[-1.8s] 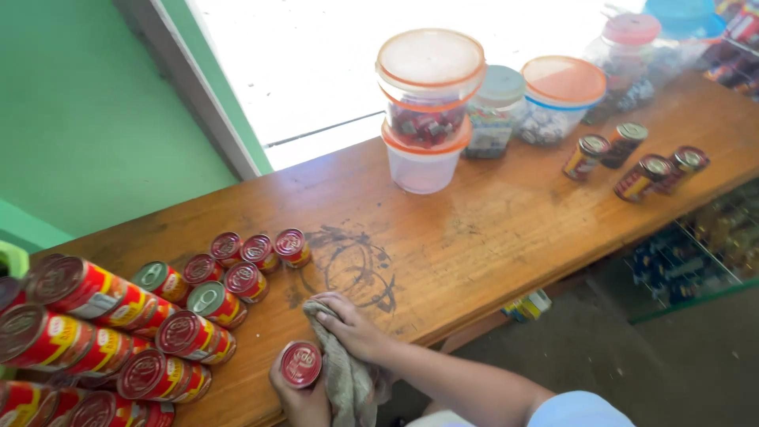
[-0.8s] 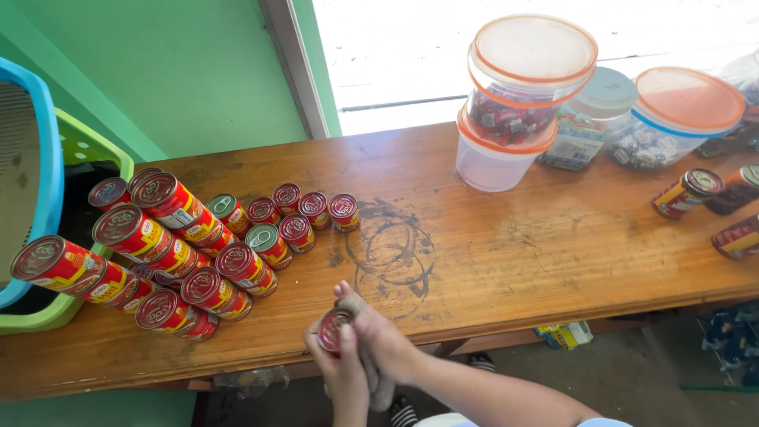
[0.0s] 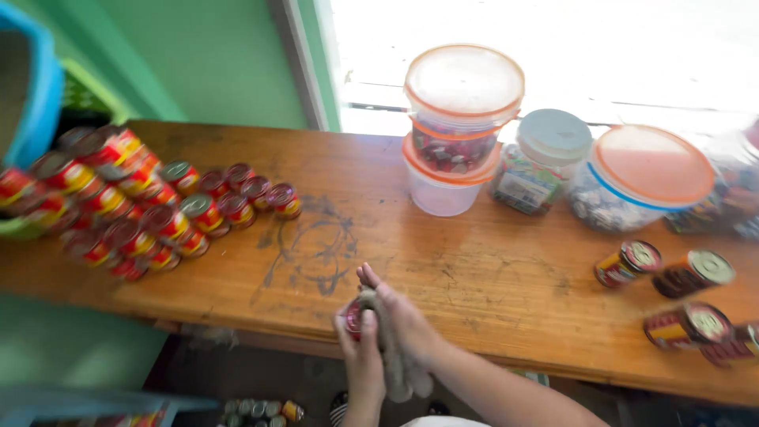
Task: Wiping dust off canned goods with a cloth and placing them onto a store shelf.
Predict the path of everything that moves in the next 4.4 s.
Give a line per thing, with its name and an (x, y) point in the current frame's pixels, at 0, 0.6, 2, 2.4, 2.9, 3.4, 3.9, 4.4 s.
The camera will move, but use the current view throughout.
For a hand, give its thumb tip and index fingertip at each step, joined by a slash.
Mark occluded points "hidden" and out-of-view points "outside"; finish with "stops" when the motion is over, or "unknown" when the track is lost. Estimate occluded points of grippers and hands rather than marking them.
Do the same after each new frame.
small red CDO can: (357, 318) (335, 362) outside outside outside outside outside outside
gray-brown wiping cloth: (397, 359) (365, 401) outside outside outside outside outside outside
left hand: (367, 316)/(363, 304) (329, 374)/(339, 353) outside outside outside outside outside outside
right hand: (383, 287)/(364, 265) (366, 380)/(342, 329) outside outside outside outside outside outside

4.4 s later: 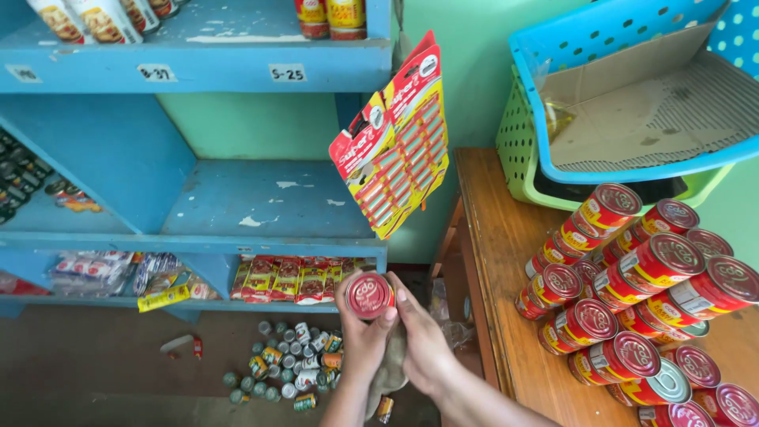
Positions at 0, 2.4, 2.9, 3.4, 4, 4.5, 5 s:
small red CDO can: (369, 298) outside outside hidden hidden hidden hidden
gray-brown wiping cloth: (389, 370) hidden (421, 344) (430, 352) outside outside (447, 380)
small red CDO can: (555, 287) (555, 287) (555, 287) (555, 287) (545, 292) (496, 311) (379, 359)
left hand: (397, 310)/(356, 272) outside outside (348, 236)/(343, 218) (539, 319)/(537, 275) (494, 335)/(494, 286) (394, 385)/(393, 338)

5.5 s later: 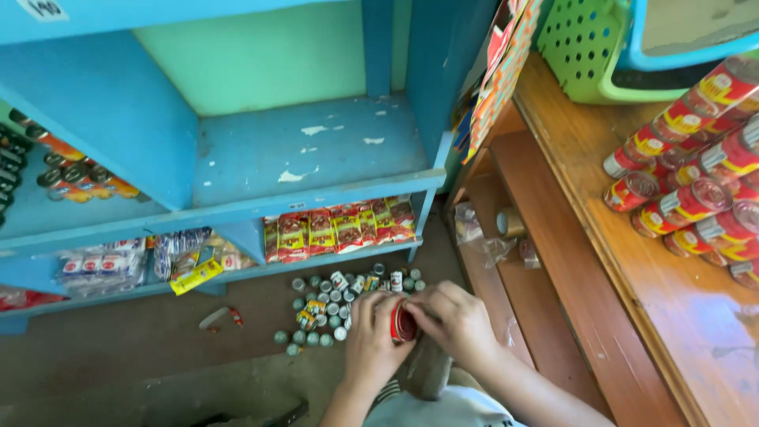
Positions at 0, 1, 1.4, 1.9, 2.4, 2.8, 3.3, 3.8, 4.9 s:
gray-brown wiping cloth: (427, 365) (414, 380) (407, 373) (404, 387) (408, 397) (426, 328) (432, 384) hidden (401, 402)
small red CDO can: (401, 320) (386, 337) (382, 342) (378, 349) (371, 351) (392, 369) (387, 364) (389, 368) (368, 352)
left hand: (411, 332)/(401, 294) (392, 346)/(387, 307) (389, 351)/(385, 312) (386, 362)/(384, 321) (386, 362)/(372, 323) (412, 377)/(397, 335) (402, 379)/(391, 332) (405, 379)/(395, 331) (383, 358)/(368, 321)
right hand: (413, 313)/(416, 304) (394, 327)/(400, 320) (398, 330)/(402, 325) (390, 349)/(393, 341) (396, 364)/(398, 355) (384, 361)/(387, 355) (416, 346)/(410, 325) (395, 371)/(382, 363) (369, 348)/(364, 343)

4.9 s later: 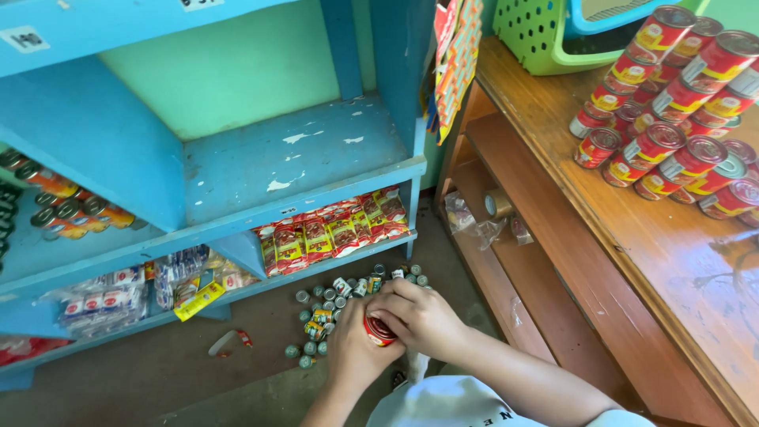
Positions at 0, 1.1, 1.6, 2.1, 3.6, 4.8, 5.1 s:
gray-brown wiping cloth: (416, 363) (338, 384) (322, 375) (329, 387) (326, 376) (326, 387) hidden
small red CDO can: (379, 327) (307, 348) (306, 349) (303, 346) (311, 350) (303, 352) (293, 349)
left hand: (395, 336)/(376, 302) (327, 354)/(305, 330) (324, 353)/(298, 328) (320, 356)/(298, 327) (326, 358)/(302, 328) (325, 360)/(299, 335) (313, 358)/(291, 329)
right hand: (380, 319)/(374, 315) (307, 348)/(300, 344) (300, 347)/(292, 347) (309, 360)/(300, 358) (311, 342)/(299, 336) (301, 352)/(296, 351) (306, 354)/(300, 355)

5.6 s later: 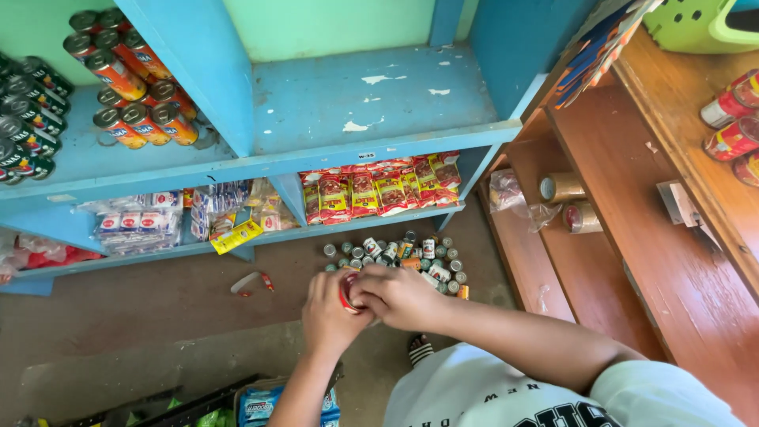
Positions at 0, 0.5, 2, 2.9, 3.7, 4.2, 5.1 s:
gray-brown wiping cloth: hidden hidden (388, 342) (394, 330) (378, 330) (381, 333) (369, 340)
small red CDO can: (351, 293) (350, 295) (363, 297) (359, 297) (346, 303) (334, 303) (342, 296)
left hand: (372, 305)/(348, 279) (366, 305)/(349, 276) (377, 305)/(360, 277) (376, 316)/(365, 281) (326, 291)/(347, 282) (323, 298)/(342, 289) (321, 285)/(331, 264)
right hand: (366, 297)/(362, 297) (373, 305)/(369, 304) (390, 316)/(382, 312) (395, 304)/(390, 298) (347, 263)/(332, 264) (330, 292)/(325, 256) (340, 284)/(337, 256)

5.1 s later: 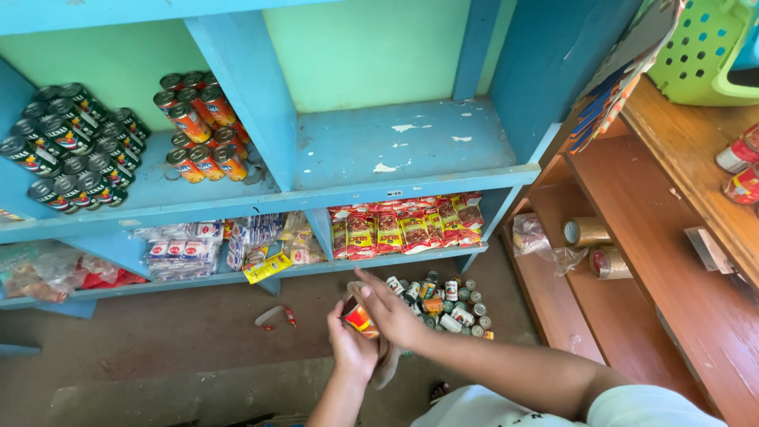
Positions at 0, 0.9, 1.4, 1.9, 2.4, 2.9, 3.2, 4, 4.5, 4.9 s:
gray-brown wiping cloth: (384, 359) (391, 367) (375, 342) (411, 344) (388, 355) (375, 355) (360, 360) (383, 341) (383, 354) (400, 330)
left hand: (341, 305)/(351, 287) (327, 307)/(346, 300) (334, 310)/(350, 290) (339, 306)/(356, 280) (339, 304)/(354, 295) (331, 302)/(362, 299) (324, 312)/(347, 300) (322, 298)/(357, 289) (348, 315)/(371, 304) unknown
right hand: (360, 302)/(358, 277) (360, 298)/(345, 285) (369, 293)/(362, 286) (346, 336)/(331, 313) (366, 285)/(356, 266) (364, 301)/(352, 288) (341, 326)/(331, 298) (365, 338)/(335, 320) (359, 342)/(328, 310) (405, 337)/(375, 315)

